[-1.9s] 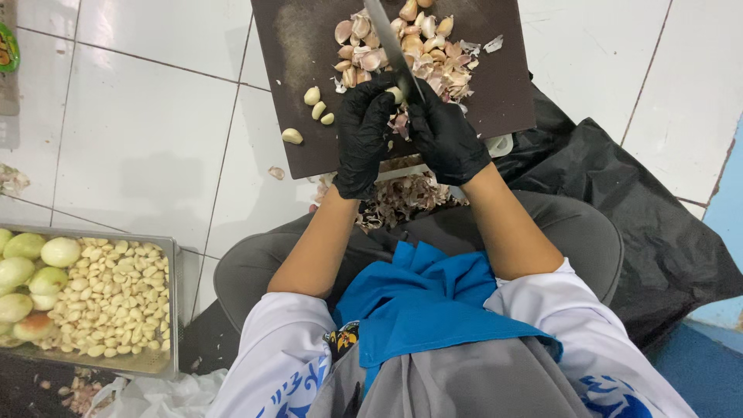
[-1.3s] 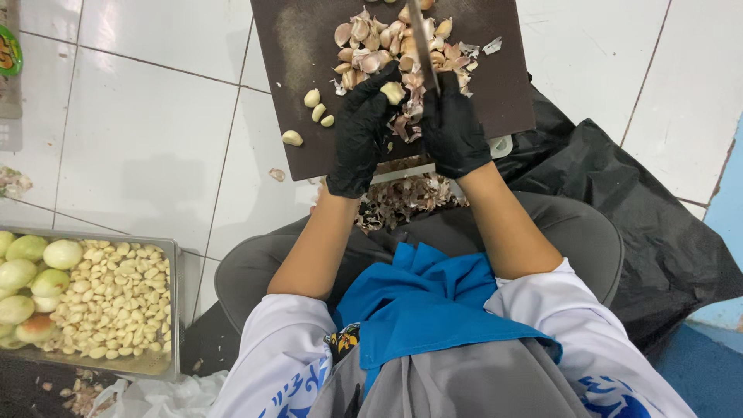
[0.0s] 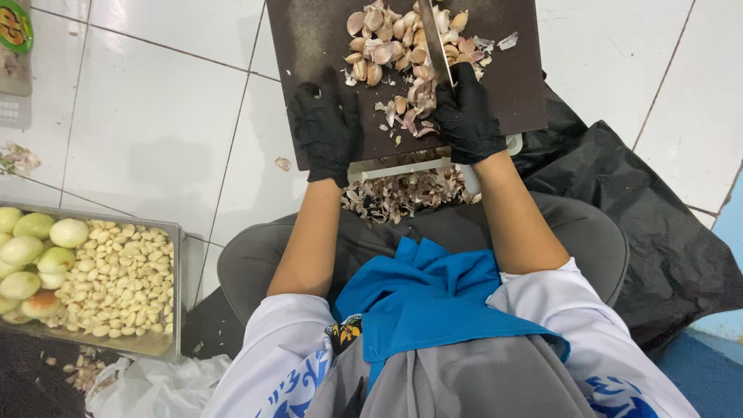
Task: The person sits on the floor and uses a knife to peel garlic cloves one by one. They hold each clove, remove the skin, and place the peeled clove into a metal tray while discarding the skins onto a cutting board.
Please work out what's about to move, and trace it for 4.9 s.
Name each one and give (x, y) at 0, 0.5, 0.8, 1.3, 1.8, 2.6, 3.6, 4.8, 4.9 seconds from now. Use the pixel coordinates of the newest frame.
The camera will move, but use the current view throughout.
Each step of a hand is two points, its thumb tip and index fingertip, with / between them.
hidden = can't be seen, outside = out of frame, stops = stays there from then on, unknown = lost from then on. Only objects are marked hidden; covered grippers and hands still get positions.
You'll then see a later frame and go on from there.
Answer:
large knife with white handle: (441, 70) (471, 69) (541, 55) (510, 59) (445, 79) (405, 73) (440, 77) (421, 75) (424, 73)
handful of peeled garlic cloves: (242, 117) (186, 123) (162, 126) hidden hidden hidden hidden hidden hidden
large garlic clove: hidden hidden hidden hidden hidden (392, 90) (424, 105) (405, 93) (406, 94)
left hand: (353, 94)/(326, 66) (340, 79)/(342, 82) (130, 109)/(145, 86) (105, 136)/(109, 119) (388, 80)/(382, 61) (395, 97)/(387, 75) (422, 113)/(418, 83) (395, 99)/(394, 69) (396, 101)/(394, 69)
right hand: (440, 86)/(446, 83) (463, 74)/(466, 59) (533, 70)/(533, 53) (500, 72)/(500, 57) (438, 95)/(437, 86) (417, 122)/(420, 80) (432, 96)/(421, 95) (421, 104)/(417, 80) (420, 98)/(416, 79)

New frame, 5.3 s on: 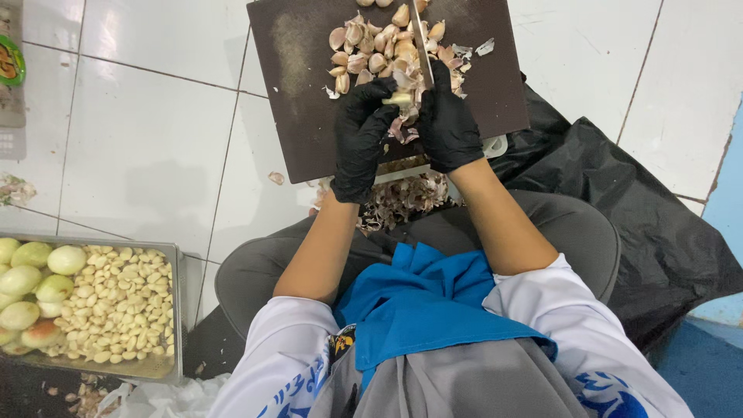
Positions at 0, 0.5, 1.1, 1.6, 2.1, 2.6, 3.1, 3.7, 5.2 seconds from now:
large knife with white handle: (426, 70) (413, 76) (433, 82) (458, 71) (437, 72) (420, 75) (393, 73) (423, 75) (432, 85)
large garlic clove: (398, 100) (399, 104) (400, 103) (345, 93) (323, 128) stops
small garlic clove: hidden hidden hidden hidden hidden hidden (390, 94) (402, 107) (411, 108)
left hand: (389, 109)/(386, 94) (395, 110)/(394, 101) (402, 111)/(399, 99) (340, 87)/(342, 72) (363, 91)/(362, 54) (392, 105)/(393, 88) (384, 103)/(383, 82) (398, 113)/(392, 94) (403, 106)/(409, 93)
right hand: (422, 91)/(430, 62) (410, 107)/(403, 101) (429, 89)/(419, 97) (453, 75)/(441, 78) (435, 83)/(441, 83) (400, 103)/(402, 93) (408, 118)/(409, 69) (416, 97)/(409, 90) (429, 89)/(419, 94)

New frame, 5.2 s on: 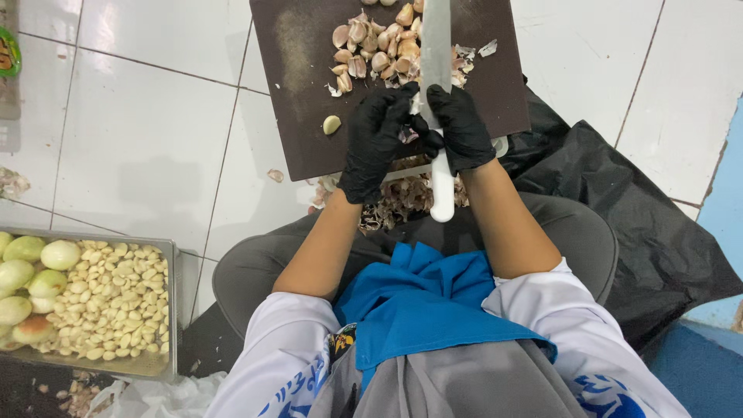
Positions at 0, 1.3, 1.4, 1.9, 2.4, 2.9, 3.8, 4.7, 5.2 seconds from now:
large knife with white handle: (435, 81) (417, 71) (423, 71) (428, 71) (423, 72) (434, 74) (452, 62) (428, 69) (408, 66)
small garlic clove: (414, 104) hidden hidden (412, 98) (408, 96) (404, 93) hidden (319, 93) (319, 93)
left hand: (407, 103)/(413, 89) (400, 106)/(403, 92) (403, 108)/(406, 93) (408, 104)/(408, 89) (411, 115)/(408, 102) (404, 105)/(406, 85) (317, 92)/(310, 77) (400, 101)/(404, 86) (402, 105)/(398, 87)
right hand: (433, 86)/(422, 90) (415, 104)/(412, 94) (414, 97)/(406, 94) (421, 92)/(411, 90) (415, 95)/(408, 104) (425, 87)/(416, 93) (440, 82)/(438, 80) (414, 91)/(410, 80) (411, 116)/(419, 75)

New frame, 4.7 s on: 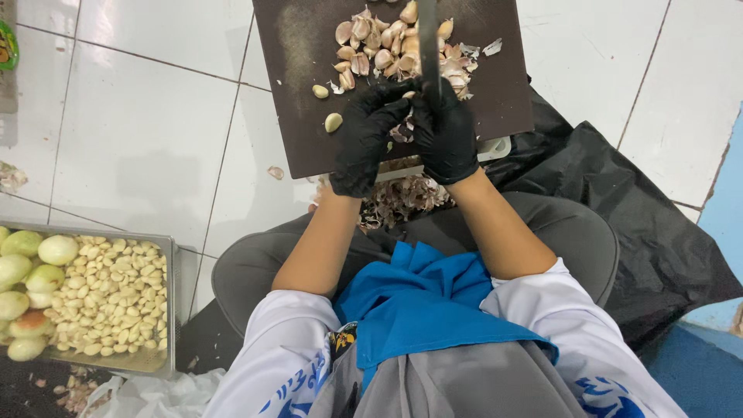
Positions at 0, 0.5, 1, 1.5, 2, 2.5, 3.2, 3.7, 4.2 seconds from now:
large knife with white handle: (431, 70) (410, 66) (430, 69) (426, 69) (411, 71) (430, 67) (414, 68) (438, 80) (448, 76)
right hand: (417, 91)/(413, 80) (413, 116)/(422, 76) (424, 96)/(415, 92) (425, 96)/(415, 85) (414, 110)/(416, 82) (426, 100)/(432, 76) (415, 112)/(426, 86) (430, 81)/(420, 94) (448, 84)/(428, 88)

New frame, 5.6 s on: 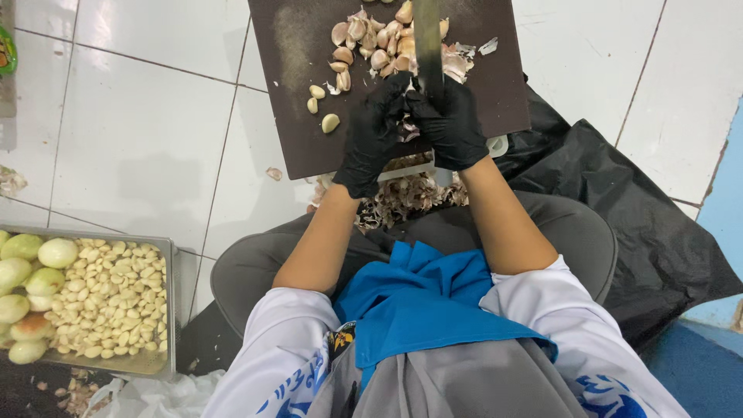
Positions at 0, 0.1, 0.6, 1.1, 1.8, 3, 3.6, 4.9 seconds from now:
large knife with white handle: (431, 70) (433, 69) (407, 69) (417, 68) (443, 75) (409, 70) (401, 63) (422, 73)
plump garlic clove: (409, 93) (406, 100) (393, 91) (405, 106) (412, 102) (397, 99) (396, 92) (404, 99)
left hand: (401, 114)/(403, 79) (394, 109)/(405, 77) (393, 98)/(394, 75) (409, 110)/(410, 92) (417, 114)/(416, 77) (386, 93)/(395, 78) (390, 98)/(393, 77) (406, 108)/(398, 93)
right hand: (409, 93)/(410, 92) (412, 93)/(411, 94) (419, 110)/(415, 69) (420, 103)/(416, 92) (440, 86)/(424, 94) (413, 105)/(409, 85) (410, 107)/(412, 76) (414, 104)/(413, 92)

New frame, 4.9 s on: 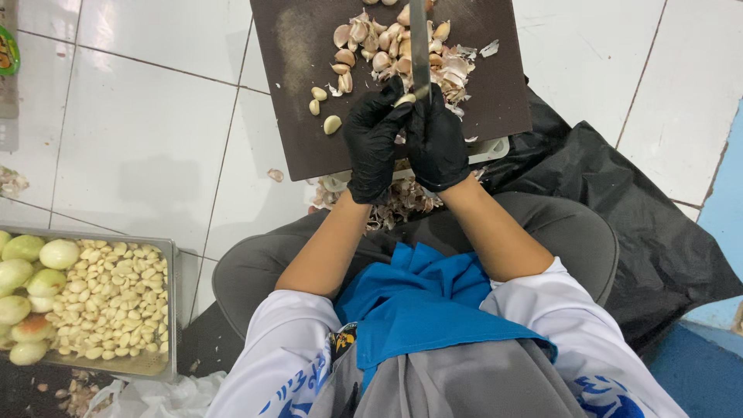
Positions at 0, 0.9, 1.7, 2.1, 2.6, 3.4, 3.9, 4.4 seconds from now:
large knife with white handle: (421, 74) (428, 69) (413, 67) (389, 68) (407, 67) (397, 66) (394, 66) (427, 62)
plump garlic clove: (404, 100) (398, 100) (394, 93) (391, 91) (396, 89) (395, 97) (393, 96) (398, 104)
left hand: (406, 109)/(398, 95) (406, 109)/(405, 80) (397, 108)/(391, 78) (393, 103)/(390, 80) (394, 97)/(393, 73) (386, 95)/(390, 89) (384, 94)/(391, 88) (391, 108)/(398, 82)
right hand: (414, 105)/(413, 93) (420, 98)/(415, 83) (415, 93)/(404, 81) (406, 113)/(404, 73) (414, 103)/(410, 83) (411, 111)/(407, 77) (411, 113)/(409, 75) (430, 98)/(437, 65)

